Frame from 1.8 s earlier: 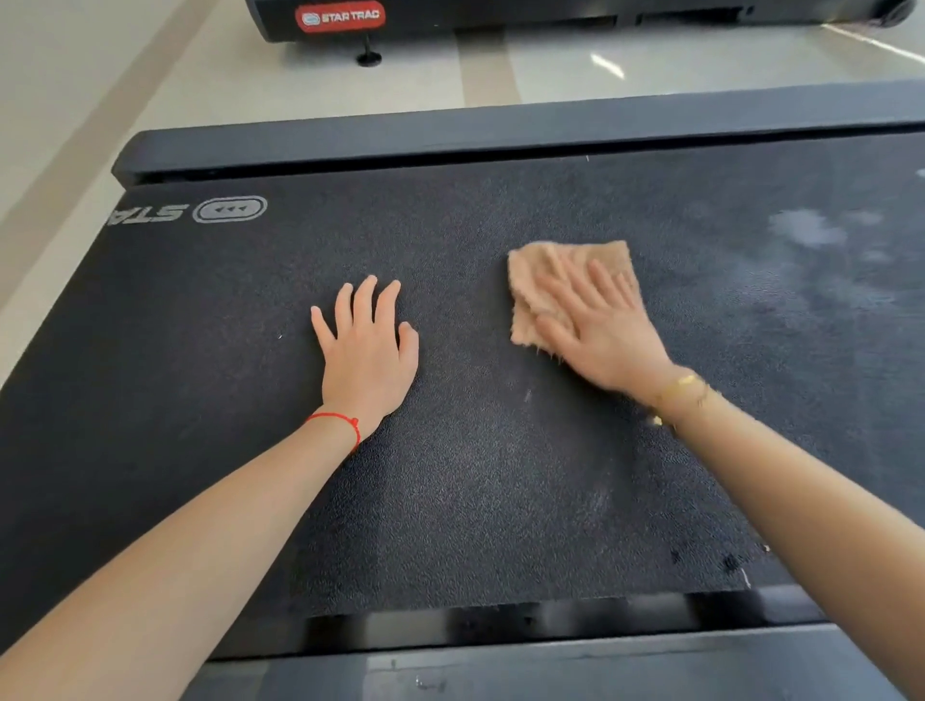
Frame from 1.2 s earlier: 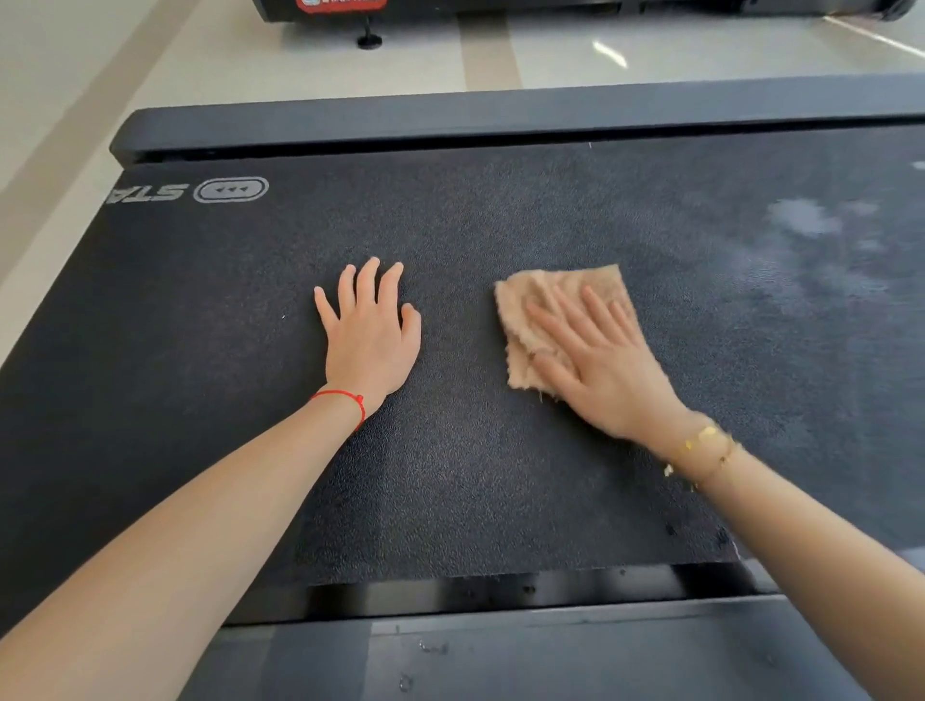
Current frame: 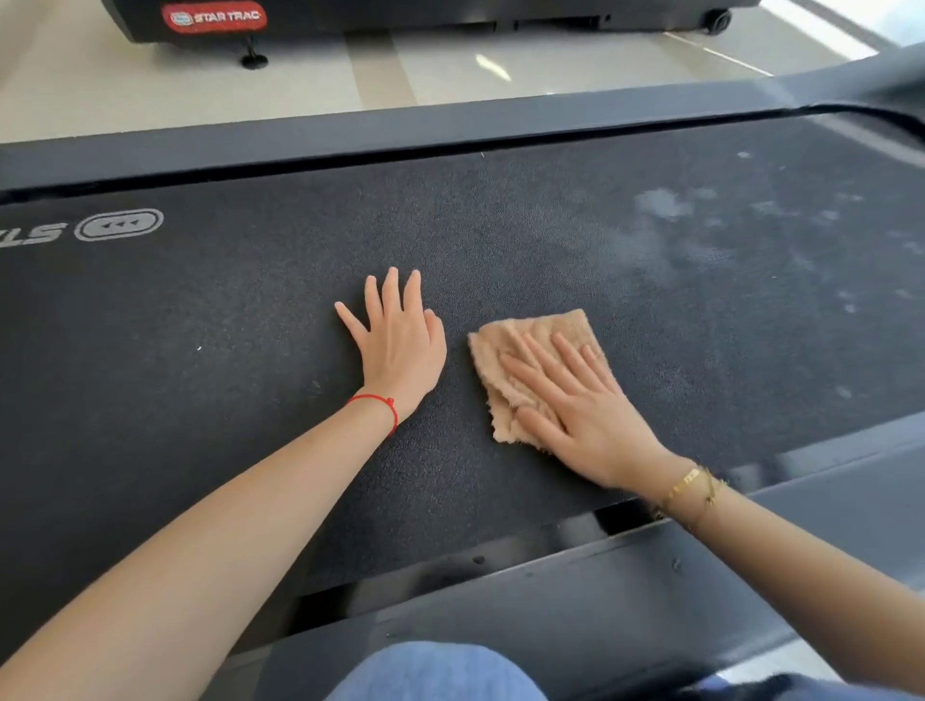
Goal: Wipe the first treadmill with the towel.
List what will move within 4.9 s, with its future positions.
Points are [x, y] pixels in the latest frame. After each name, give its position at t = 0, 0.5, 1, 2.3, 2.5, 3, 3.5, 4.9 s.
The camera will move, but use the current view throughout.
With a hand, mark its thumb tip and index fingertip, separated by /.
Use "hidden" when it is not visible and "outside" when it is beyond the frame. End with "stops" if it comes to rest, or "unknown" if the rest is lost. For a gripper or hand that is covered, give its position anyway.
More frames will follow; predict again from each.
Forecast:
beige towel: [539, 376] [526, 211] [518, 163] [627, 309] [612, 402] [641, 360] [687, 349] [655, 212]
left hand: [423, 312]/[412, 271] [459, 288]/[437, 251] [459, 290]/[439, 256] [490, 323]/[471, 283] [491, 326]/[471, 286] [506, 333]/[494, 290] [565, 285]/[551, 247] [570, 269]/[548, 237]
right hand: [523, 407]/[508, 354] [495, 225]/[491, 196] [490, 173]/[486, 150] [596, 335]/[582, 290] [594, 450]/[561, 394] [609, 399]/[592, 346] [673, 382]/[652, 332] [636, 229]/[619, 199]

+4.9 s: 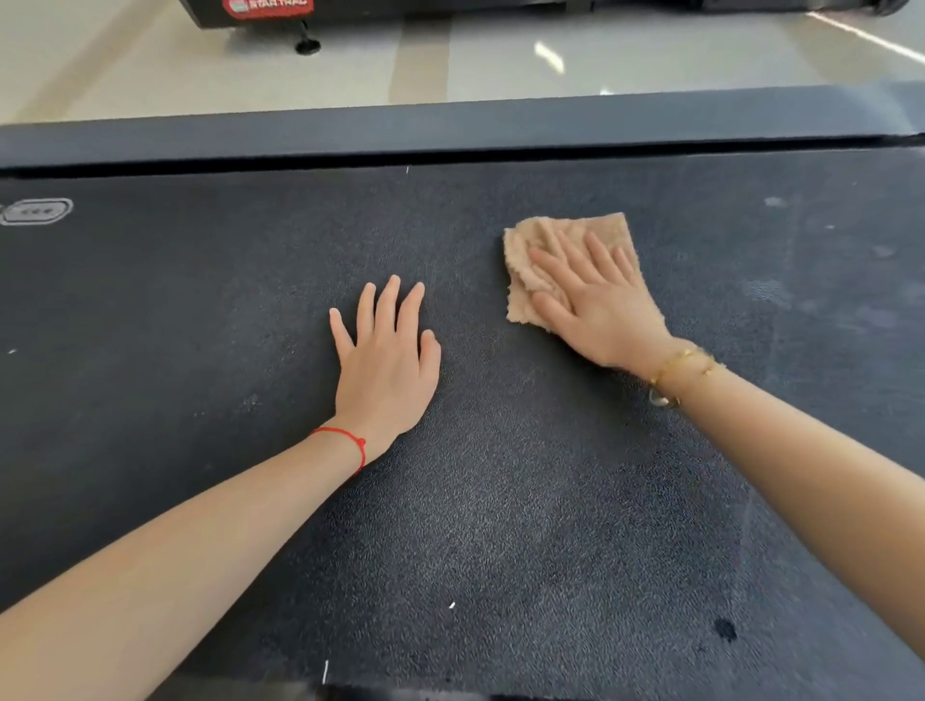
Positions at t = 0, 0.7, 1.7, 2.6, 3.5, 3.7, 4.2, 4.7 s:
beige towel: [577, 272] [499, 203] [527, 468] [509, 537] [690, 544] [816, 443] [684, 348] [695, 193]
left hand: [423, 332]/[415, 285] [424, 332]/[414, 284] [422, 332]/[415, 287] [422, 333]/[414, 289] [555, 351]/[552, 294] [593, 342]/[587, 288] [596, 338]/[579, 288] [596, 337]/[577, 285]
right hand: [538, 292]/[537, 246] [473, 220]/[467, 187] [493, 524]/[473, 447] [474, 599]/[455, 509] [648, 588]/[643, 496] [767, 459]/[771, 396] [652, 379]/[636, 324] [657, 201]/[656, 170]

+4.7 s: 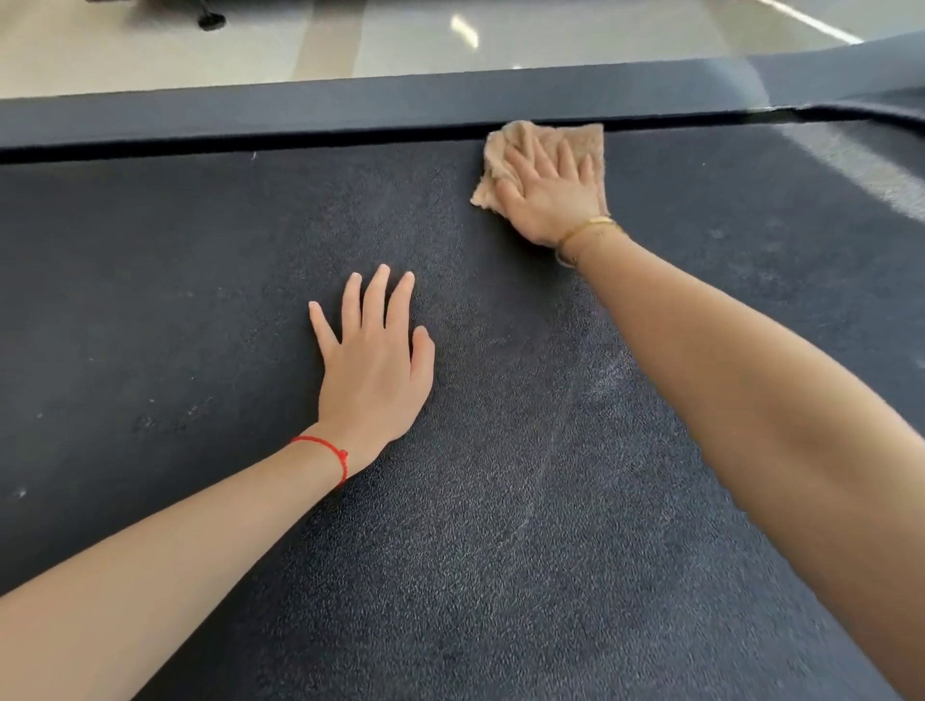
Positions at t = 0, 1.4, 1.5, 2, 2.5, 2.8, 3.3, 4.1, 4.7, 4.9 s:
beige towel: [545, 172] [586, 419] [524, 508] [742, 524] [779, 547] [830, 456] [789, 242] [652, 171] [876, 204] [865, 293]
left hand: [416, 329]/[403, 274] [417, 329]/[403, 278] [416, 331]/[403, 280] [426, 351]/[418, 297] [570, 348]/[565, 287] [612, 313]/[601, 255] [608, 316]/[591, 265] stops
right hand: [502, 181]/[509, 148] [540, 455]/[530, 381] [483, 565]/[467, 477] [674, 535]/[691, 453] [724, 572]/[728, 484] [761, 476]/[763, 397] [742, 252]/[742, 208] [618, 182]/[611, 152] [826, 211]/[833, 175] [812, 308]/[810, 255]

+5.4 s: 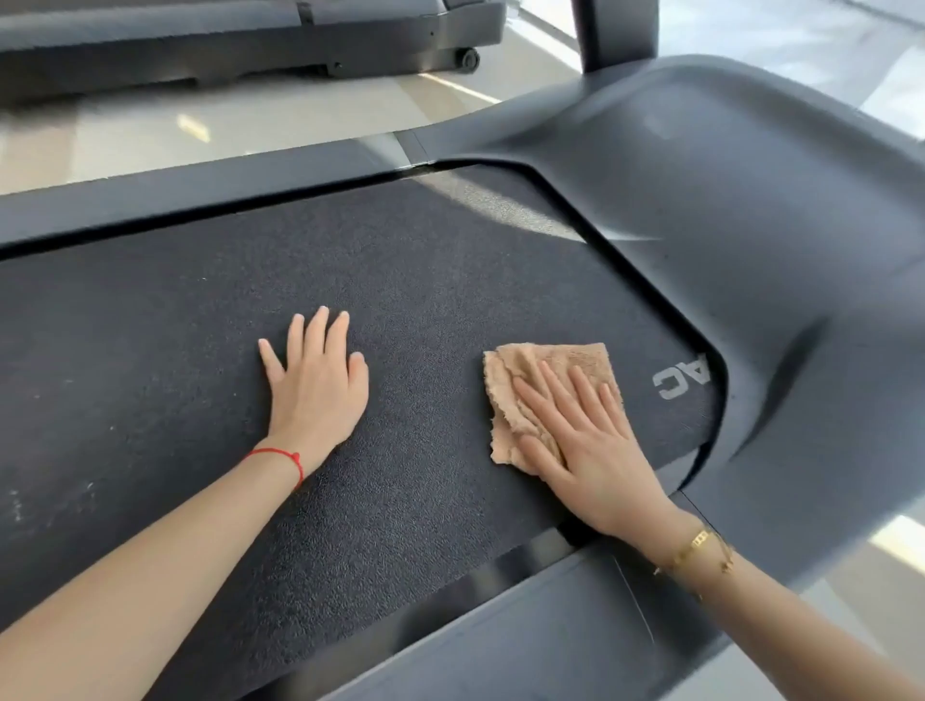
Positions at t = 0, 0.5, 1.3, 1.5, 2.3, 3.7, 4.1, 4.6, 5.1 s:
beige towel: [554, 406] [616, 404] [557, 245] [517, 203] [481, 186] [502, 228] [423, 203] [499, 210] [579, 272]
left hand: [352, 353]/[339, 313] [427, 357]/[413, 314] [445, 301]/[434, 263] [446, 301]/[434, 262] [449, 298]/[435, 262] [427, 317]/[414, 278] stops
right hand: [527, 433]/[522, 376] [577, 419]/[583, 368] [531, 249]/[534, 223] [490, 206]/[496, 184] [451, 190]/[451, 168] [473, 238]/[473, 211] [396, 217]/[391, 191] [470, 222]/[469, 196] [548, 284]/[547, 250]

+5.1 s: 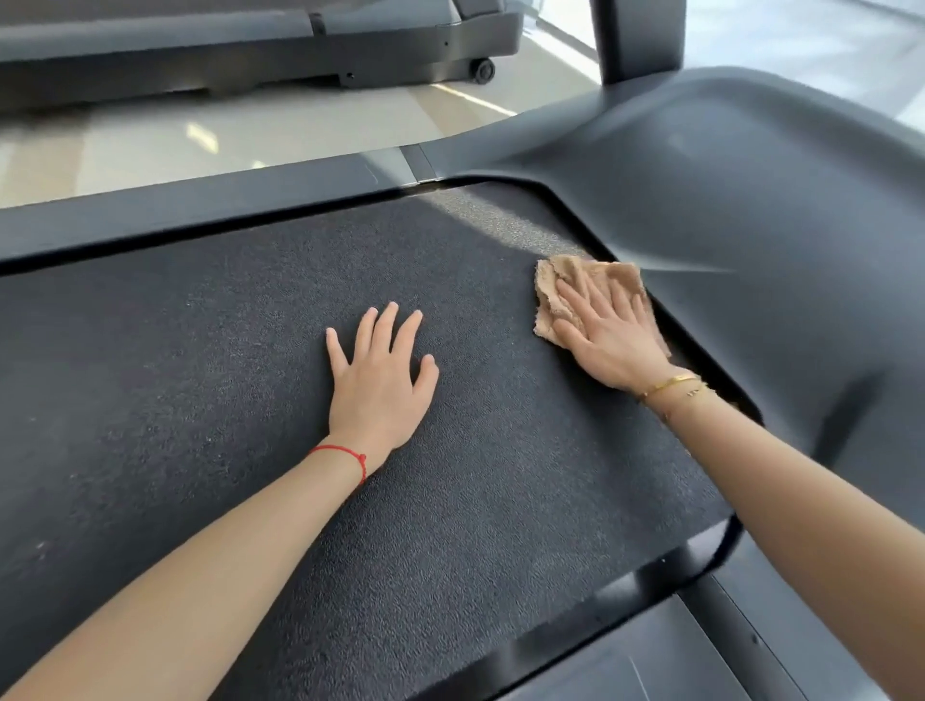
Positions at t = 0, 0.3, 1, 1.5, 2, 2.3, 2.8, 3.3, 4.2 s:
beige towel: [594, 305] [564, 406] [577, 535] [631, 489] [604, 383] [533, 406] [506, 226] [373, 242] [562, 260]
left hand: [425, 354]/[411, 311] [422, 356]/[410, 313] [415, 363]/[406, 320] [414, 380]/[403, 335] [414, 386]/[401, 340] [399, 379]/[377, 334] stops
right hand: [559, 317]/[559, 279] [535, 438]/[518, 383] [551, 592]/[528, 507] [589, 517]/[581, 447] [561, 400]/[559, 349] [506, 436]/[488, 381] [473, 235]/[480, 212] [360, 263]/[347, 236] [537, 274]/[537, 244]

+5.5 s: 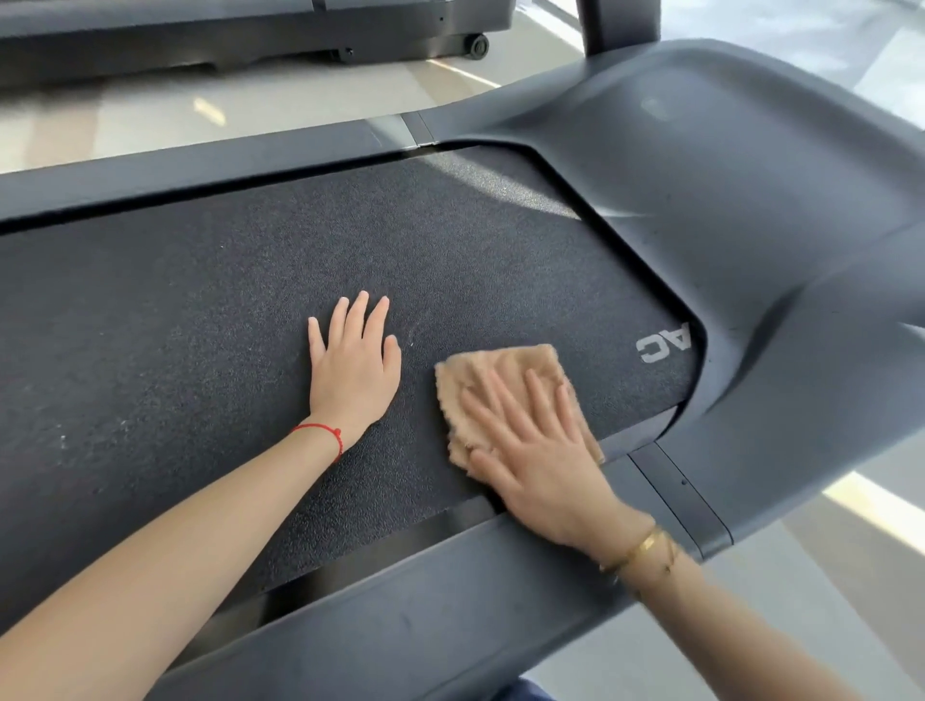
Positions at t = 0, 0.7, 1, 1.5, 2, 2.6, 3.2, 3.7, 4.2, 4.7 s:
beige towel: [512, 408] [584, 379] [600, 302] [473, 241] [446, 251] [315, 206] [325, 195] [414, 207] [394, 313] [341, 360]
left hand: [387, 338]/[379, 297] [386, 339]/[377, 300] [378, 341]/[364, 301] [352, 330]/[337, 291] [350, 326]/[337, 288] [351, 327]/[338, 291] [352, 325]/[340, 289] [351, 321]/[338, 284] [299, 345]/[287, 303] [246, 372]/[234, 326]
right hand: [472, 449]/[463, 389] [546, 396]/[547, 346] [565, 311]/[571, 278] [442, 255]/[437, 225] [425, 267]/[417, 235] [293, 225]/[281, 203] [299, 211]/[291, 192] [390, 223]/[383, 197] [382, 343]/[358, 305] [318, 397]/[293, 356]

